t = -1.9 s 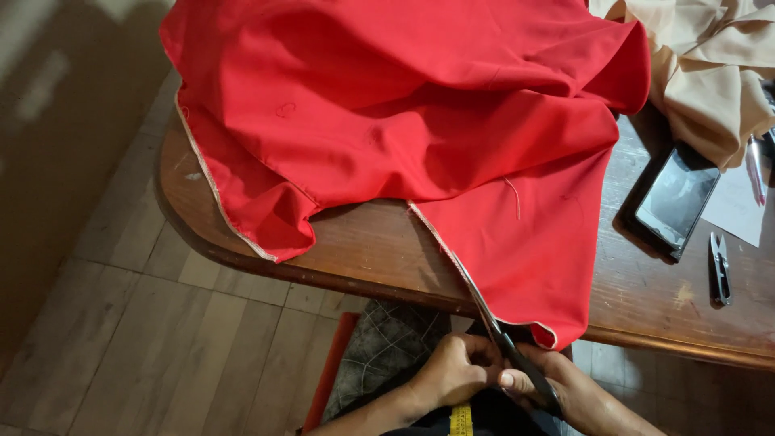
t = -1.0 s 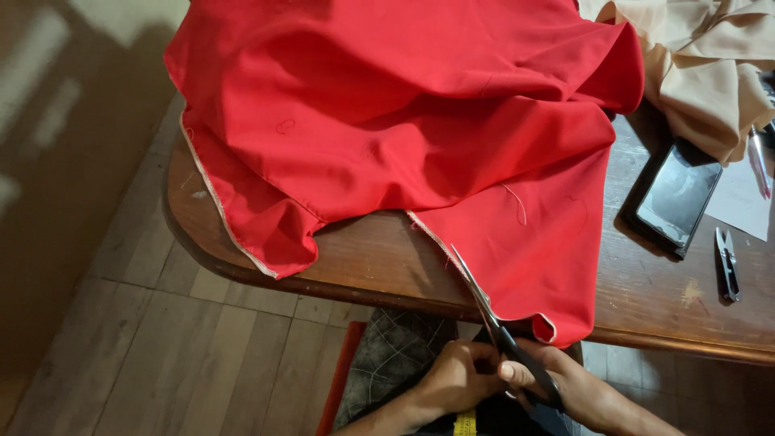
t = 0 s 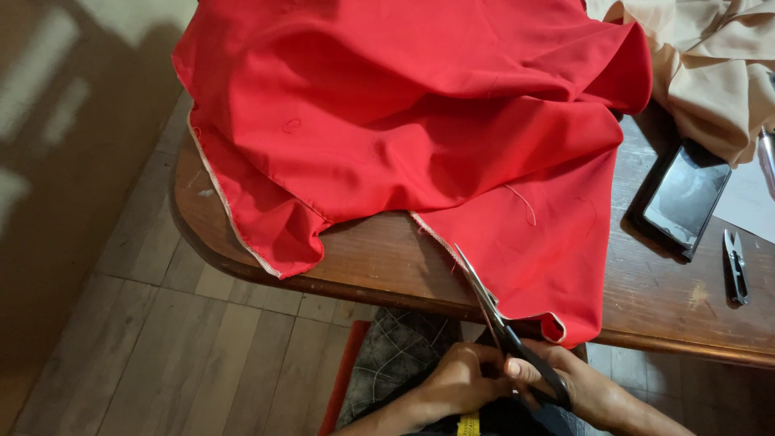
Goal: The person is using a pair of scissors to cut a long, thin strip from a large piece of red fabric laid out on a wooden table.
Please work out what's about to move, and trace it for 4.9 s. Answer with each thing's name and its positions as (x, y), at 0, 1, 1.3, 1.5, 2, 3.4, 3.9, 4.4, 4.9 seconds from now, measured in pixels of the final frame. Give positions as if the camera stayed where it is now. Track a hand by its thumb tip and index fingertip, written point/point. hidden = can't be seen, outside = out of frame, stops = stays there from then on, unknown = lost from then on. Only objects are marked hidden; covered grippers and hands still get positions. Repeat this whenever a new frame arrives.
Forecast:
black-handled scissors: (504, 331) (500, 331) (492, 321) (492, 321) (489, 315) (489, 308) (531, 363) (521, 358) (507, 351)
large red fabric: (420, 131) (421, 128) (422, 128) (422, 129) (423, 128) (425, 125) (436, 150) (438, 157) (428, 152)
left hand: (515, 383)/(509, 383) (518, 388)/(515, 387) (520, 392)/(515, 387) (516, 394)/(513, 388) (512, 399)/(513, 396) (513, 396)/(522, 397) (430, 298)/(454, 301) (432, 318)/(417, 253) (438, 292)/(401, 228)
right hand: (506, 363)/(517, 385) (499, 362)/(516, 379) (490, 348)/(506, 370) (491, 349)/(506, 371) (483, 339)/(506, 365) (484, 336)/(505, 359) (544, 363)/(542, 379) unknown

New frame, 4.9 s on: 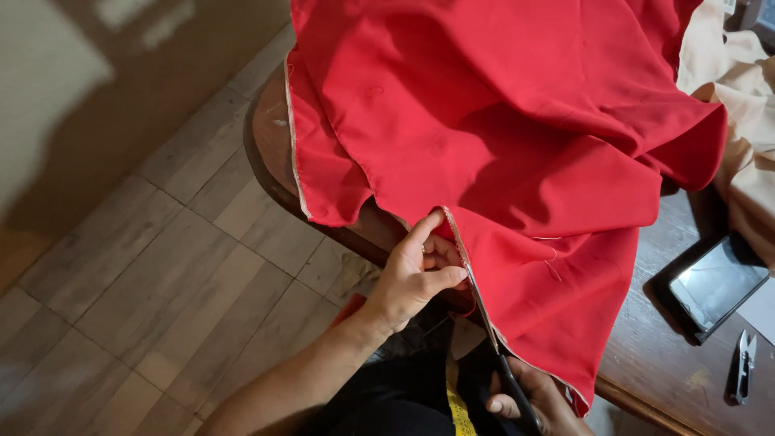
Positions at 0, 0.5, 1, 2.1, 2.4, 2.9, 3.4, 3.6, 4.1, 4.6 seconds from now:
black-handled scissors: (500, 358) (501, 356) (498, 354) (497, 343) (494, 342) (492, 337) (494, 345) (491, 349) (485, 340) (479, 339)
left hand: (464, 271)/(446, 209) (469, 264)/(453, 212) (468, 267)/(454, 219) (465, 271)/(451, 221) (467, 276)/(454, 225) (469, 285)/(460, 235) (462, 281)/(458, 248) (457, 274)/(454, 256) (455, 283)/(454, 262) (453, 292)/(456, 261)
right hand: (487, 398)/(499, 400) (486, 393)/(499, 396) (490, 394)/(488, 390) (487, 382)/(496, 385) (481, 383)/(492, 386) (481, 377)/(494, 386) (481, 388)/(494, 388) (478, 394)/(491, 389) (475, 384)/(483, 375) (470, 384)/(478, 375)

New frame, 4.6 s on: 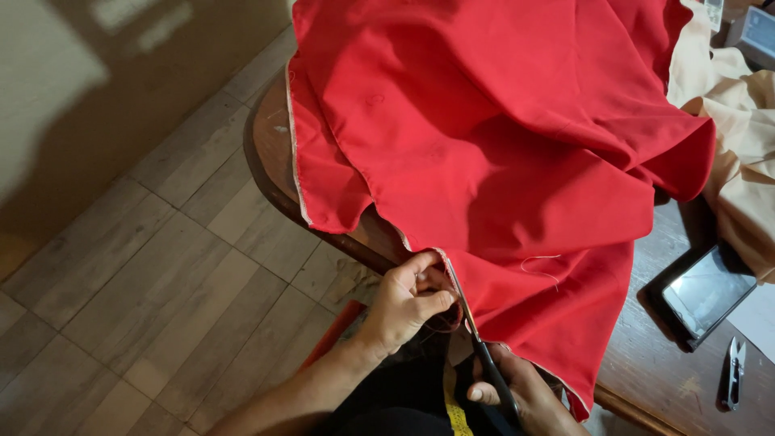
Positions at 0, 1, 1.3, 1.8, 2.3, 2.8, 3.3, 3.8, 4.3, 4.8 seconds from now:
black-handled scissors: (478, 344) (478, 358) (477, 358) (471, 347) (474, 350) (474, 353) (466, 341) (467, 341) (464, 334) (470, 340)
left hand: (453, 297)/(457, 266) (440, 282)/(442, 264) (440, 275)/(442, 255) (438, 277)/(441, 261) (436, 279)/(442, 265) (432, 271)/(436, 251) (430, 274)/(435, 256) (429, 279)/(435, 263) (427, 281)/(433, 253) (426, 273)/(428, 242)
right hand: (470, 389)/(477, 379) (465, 401)/(479, 394) (464, 400)/(478, 396) (462, 390)/(470, 386) (462, 390)/(473, 386) (463, 395)/(461, 383) (460, 381)/(471, 384) (459, 384)/(470, 385) (455, 373)/(466, 373) (459, 381)/(473, 382)

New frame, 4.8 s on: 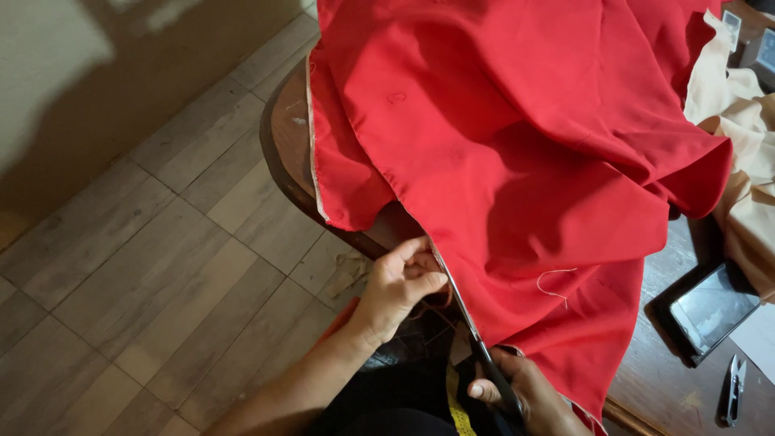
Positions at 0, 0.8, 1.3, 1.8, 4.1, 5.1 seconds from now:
black-handled scissors: (481, 346) (482, 359) (482, 355) (477, 341) hidden (586, 169)
large red fabric: (515, 167) (514, 170) (513, 171) (513, 171) (530, 180) (534, 108)
left hand: (445, 278)/(447, 247) (438, 263)/(437, 244) (436, 260)/(436, 242) (435, 260)/(437, 244) (438, 246)/(440, 246) (426, 49)/(420, 35)

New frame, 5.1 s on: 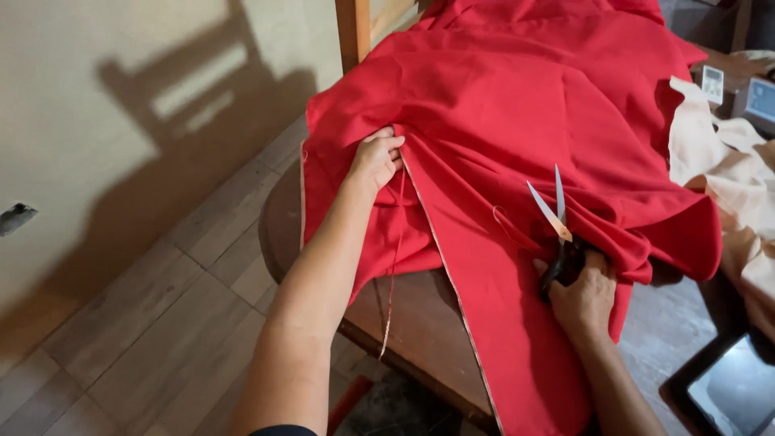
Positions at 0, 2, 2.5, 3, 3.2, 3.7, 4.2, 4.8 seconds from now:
black-handled scissors: (566, 237) hidden outside outside outside outside outside outside
large red fabric: (509, 182) (508, 246) (495, 244) (498, 254) (496, 255) stops
left hand: (407, 138)/(402, 125) outside outside outside outside outside outside outside

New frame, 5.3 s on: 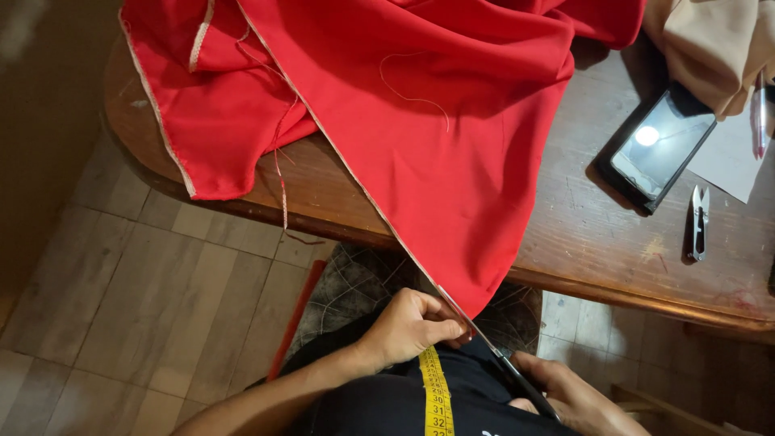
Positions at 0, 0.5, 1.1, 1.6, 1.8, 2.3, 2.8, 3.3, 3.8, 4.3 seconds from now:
black-handled scissors: (499, 356) (498, 357) (494, 350) (494, 353) (492, 351) (484, 340) (485, 341) (475, 327) (473, 327) (463, 317)
left hand: (466, 329)/(470, 330) (465, 330)/(471, 332) (465, 334)/(469, 332) (440, 292)/(441, 285) (437, 289)/(441, 285) (437, 290)/(443, 286) (436, 290)/(442, 286) (438, 295)/(440, 293) stops
right hand: (511, 401)/(506, 393) (505, 399)/(503, 396) (494, 393)/(484, 378) (497, 396)/(488, 383) (498, 398)/(482, 377) (485, 387)/(489, 374) (482, 387)/(502, 382) (470, 371)/(480, 365) (468, 369)/(487, 367) (458, 357)/(473, 357)

